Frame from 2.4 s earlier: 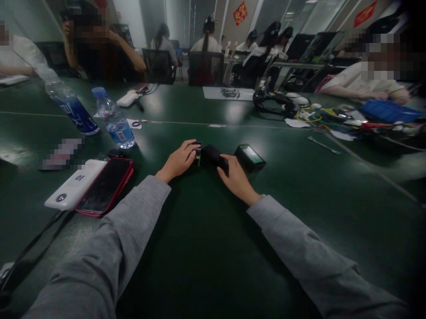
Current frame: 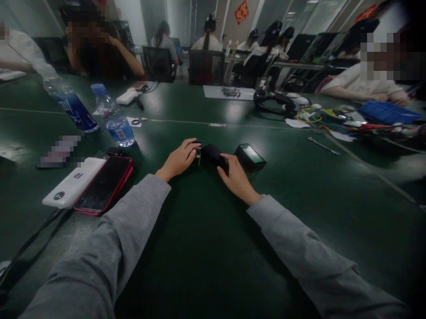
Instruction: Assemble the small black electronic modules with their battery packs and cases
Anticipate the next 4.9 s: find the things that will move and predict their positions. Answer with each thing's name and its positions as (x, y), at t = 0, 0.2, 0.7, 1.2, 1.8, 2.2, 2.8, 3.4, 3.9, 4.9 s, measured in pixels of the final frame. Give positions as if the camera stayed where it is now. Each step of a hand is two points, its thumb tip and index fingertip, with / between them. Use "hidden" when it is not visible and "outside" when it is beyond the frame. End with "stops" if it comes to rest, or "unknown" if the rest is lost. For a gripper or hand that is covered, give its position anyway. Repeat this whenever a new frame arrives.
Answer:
black plastic case: (214, 158) (215, 157) (215, 157) (214, 157) (214, 157) (216, 158) (223, 155) stops
right hand: (220, 167)/(220, 155) (220, 167)/(220, 155) (219, 168)/(220, 155) (220, 167)/(220, 155) (219, 168)/(220, 155) (221, 166)/(221, 154) (232, 156)/(231, 154) (223, 162)/(229, 153) (224, 162)/(230, 151) (226, 162)/(227, 156)

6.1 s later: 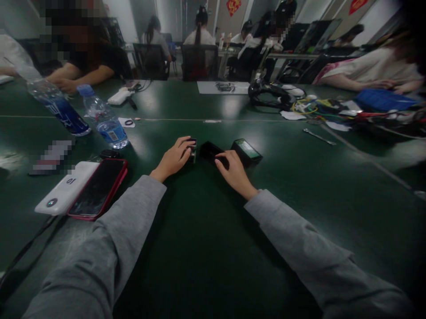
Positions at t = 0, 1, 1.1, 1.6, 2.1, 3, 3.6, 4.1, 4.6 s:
black plastic case: (214, 154) (213, 154) (213, 154) (213, 154) (213, 154) (212, 154) (213, 155) (212, 154) (217, 136)
right hand: (218, 161)/(216, 157) (217, 161)/(216, 158) (217, 161)/(216, 158) (217, 161)/(216, 158) (217, 161)/(216, 158) (215, 163)/(215, 159) (215, 163)/(218, 152) (215, 163)/(217, 152) (219, 148)/(222, 131)

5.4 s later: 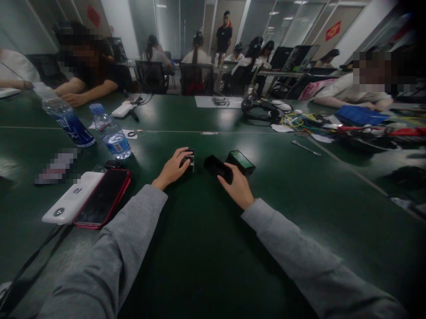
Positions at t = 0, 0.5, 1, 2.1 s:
black plastic case: (218, 168) (356, 194) hidden (360, 210)
green circuit board module: (190, 161) (190, 161) (189, 162) (200, 169)
left hand: (189, 161)/(192, 154) (189, 161)/(192, 153) (187, 158)/(190, 152) (179, 156)/(184, 153)
right hand: (219, 177)/(223, 163) (357, 209)/(370, 177) unknown

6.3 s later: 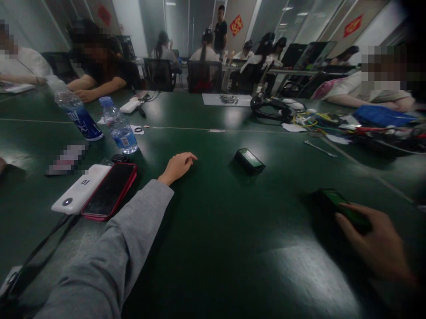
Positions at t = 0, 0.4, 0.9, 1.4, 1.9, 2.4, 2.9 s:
black plastic case: (339, 214) (220, 174) (206, 169) stops
green circuit board module: (341, 208) (221, 171) (207, 166) stops
right hand: (327, 214)/(327, 199) (225, 181)/(222, 171) (211, 178)/(206, 166) stops

